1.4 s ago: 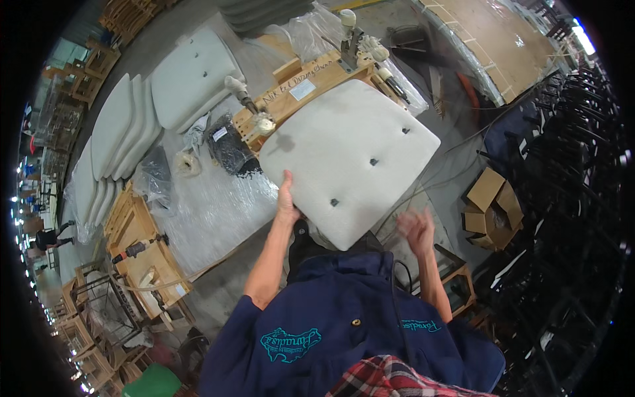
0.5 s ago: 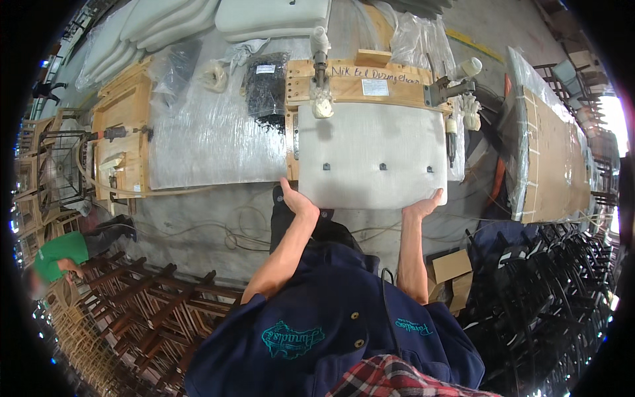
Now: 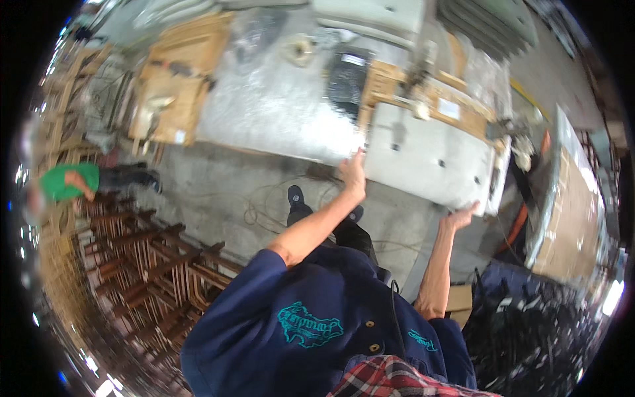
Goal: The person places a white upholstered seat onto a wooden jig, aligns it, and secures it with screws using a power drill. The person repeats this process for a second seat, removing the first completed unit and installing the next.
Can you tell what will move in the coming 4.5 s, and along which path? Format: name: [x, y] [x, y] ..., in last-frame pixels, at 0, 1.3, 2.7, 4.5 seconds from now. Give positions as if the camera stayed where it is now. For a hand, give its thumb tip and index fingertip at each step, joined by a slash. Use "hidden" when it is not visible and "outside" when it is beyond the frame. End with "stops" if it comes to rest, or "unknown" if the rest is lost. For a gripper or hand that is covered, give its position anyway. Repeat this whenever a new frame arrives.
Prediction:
white seat cushion with three black clips: [430, 156] [403, 140] stops
plain white seat cushion: outside outside outside [165, 76]
left hand: [359, 149]/[348, 158] [146, 146]/[148, 146] outside [148, 94]/[159, 98]
right hand: [477, 198]/[464, 194] [199, 35]/[215, 24] [132, 132]/[133, 131] [179, 89]/[203, 85]

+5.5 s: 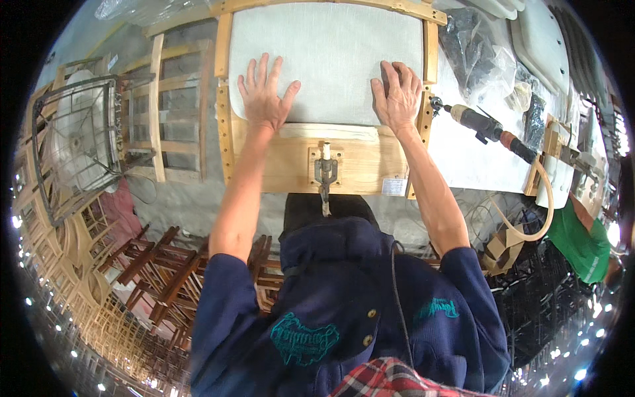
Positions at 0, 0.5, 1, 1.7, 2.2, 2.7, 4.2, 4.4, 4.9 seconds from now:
toggle clamp with padded bar: [325, 170] [325, 170] [324, 161] [336, 165] [339, 163] [335, 167] [331, 170] stops
left hand: [302, 79]/[280, 54] [313, 105]/[296, 83] [340, 101]/[325, 68] [352, 101]/[335, 71] [355, 100]/[340, 68] [344, 148]/[354, 92] [353, 132]/[349, 79] [356, 88]/[342, 42] [361, 72]/[341, 33]
right hand: [374, 77]/[385, 60] [386, 127]/[394, 115] [314, 212]/[319, 212] [363, 178]/[339, 193] [369, 175]/[331, 174] [366, 185]/[332, 181] [456, 130]/[470, 133] [447, 134]/[452, 130] [493, 86]/[494, 84]

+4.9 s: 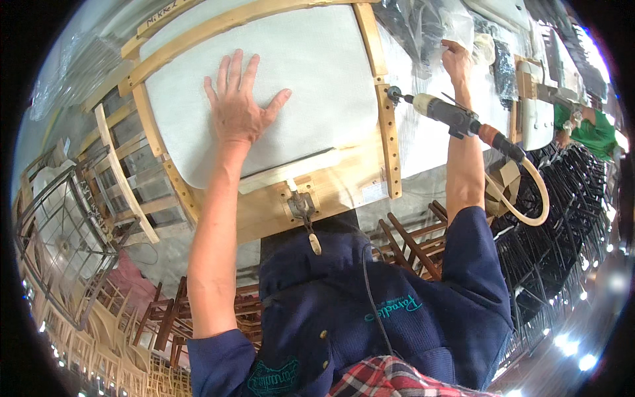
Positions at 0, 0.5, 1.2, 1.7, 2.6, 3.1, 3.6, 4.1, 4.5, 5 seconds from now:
small black metal clip: hidden hidden hidden hidden [245, 63] [245, 63] [245, 63] [245, 63] [251, 65] [240, 26]
small black metal clip: hidden hidden hidden hidden [291, 66] [417, 132] [415, 104] [400, 110] [400, 110] hidden
small black metal clip: hidden hidden hidden hidden [288, 72] [420, 136] [422, 116] [405, 128] [405, 128] hidden
left hand: [292, 95]/[256, 59] [287, 96]/[254, 62] [290, 85]/[257, 52] [286, 85]/[252, 52] [233, 89]/[210, 73] [231, 90]/[209, 74] [233, 89]/[211, 72] stops
right hand: [444, 45]/[444, 42] [434, 31]/[425, 20] [435, 30]/[435, 24] [455, 52]/[458, 49] [271, 69]/[279, 46] [420, 115]/[415, 113] [423, 115]/[426, 104] [291, 84]/[286, 67] [256, 63]/[255, 53] [246, 22]/[255, 16]

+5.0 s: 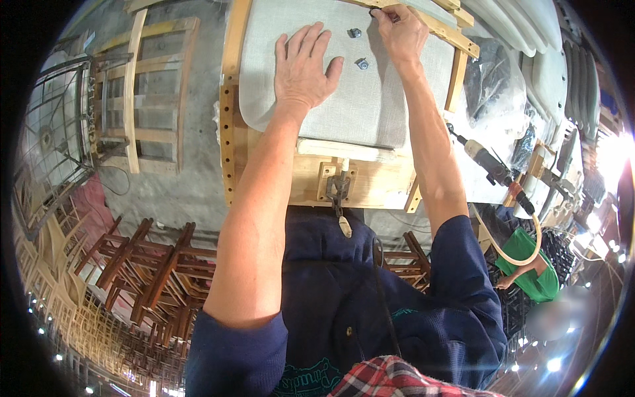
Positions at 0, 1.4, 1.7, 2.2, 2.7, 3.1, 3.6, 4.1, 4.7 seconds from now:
small black metal clip: [354, 33] [292, 0] stops
small black metal clip: [362, 64] [362, 64] [362, 64] [362, 64] [359, 59] [442, 42] stops
right hand: [376, 11]/[385, 12] outside outside [305, 1]/outside [368, 65]/[361, 58] [442, 44]/[447, 42] [439, 39]/[447, 44] [361, 21]/[367, 19] outside

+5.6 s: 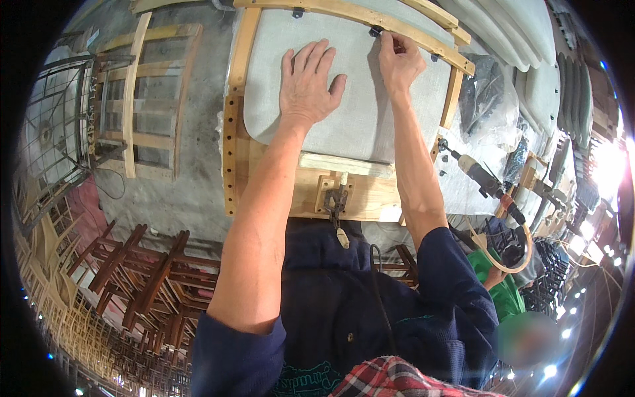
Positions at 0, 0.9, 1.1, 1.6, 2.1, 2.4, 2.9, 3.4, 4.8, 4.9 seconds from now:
pneumatic drill with hose: [482, 179] [482, 179] [482, 179] [487, 182] [510, 222] [480, 285] [491, 274] [498, 267] [506, 262] [506, 263]
left hand: [341, 76]/[332, 49] [341, 76]/[331, 50] [339, 75]/[327, 49] [335, 71]/[325, 44] [333, 61]/[322, 34] [392, 111]/[390, 96] [420, 143]/[425, 139] [414, 131]/[415, 130] [434, 148]/[439, 151] [433, 148]/[438, 152]
right hand: [385, 34]/[388, 36] [395, 82]/[397, 84] [422, 159]/[427, 159] [464, 151]/[472, 145] [496, 176]/[503, 174] [472, 243]/[480, 240] [472, 243]/[478, 240] [478, 238]/[484, 235] [482, 235]/[488, 232] [482, 235]/[488, 232]

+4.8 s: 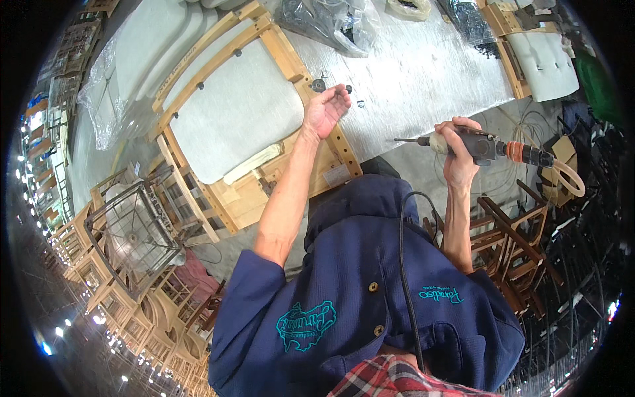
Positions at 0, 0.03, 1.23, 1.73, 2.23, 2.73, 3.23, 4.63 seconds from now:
pneumatic drill with hose: [474, 146] [474, 146] [459, 166] [377, 216] [320, 246] [252, 214] [188, 203] [166, 98]
small black screw: hidden hidden hidden [230, 119] [230, 119] [232, 120] [215, 139] [172, 113]
small black screw: hidden hidden hidden hidden [237, 112] [229, 120] [221, 128] [221, 128]
small black screw: hidden hidden hidden hidden [236, 112] [230, 119] [224, 127] [224, 127]
left hand: [330, 89]/[341, 85] [331, 89]/[342, 87] [319, 86]/[320, 94] [228, 111]/[232, 109] [227, 114]/[229, 109] [242, 113]/[238, 109] [218, 133]/[226, 129] [215, 80]/[199, 73]
right hand: [447, 130]/[455, 120] [446, 131]/[455, 120] [449, 147]/[456, 135] [393, 171]/[397, 159] [347, 193]/[354, 180] [292, 165]/[293, 149] [229, 145]/[220, 130] [183, 73]/[181, 64]

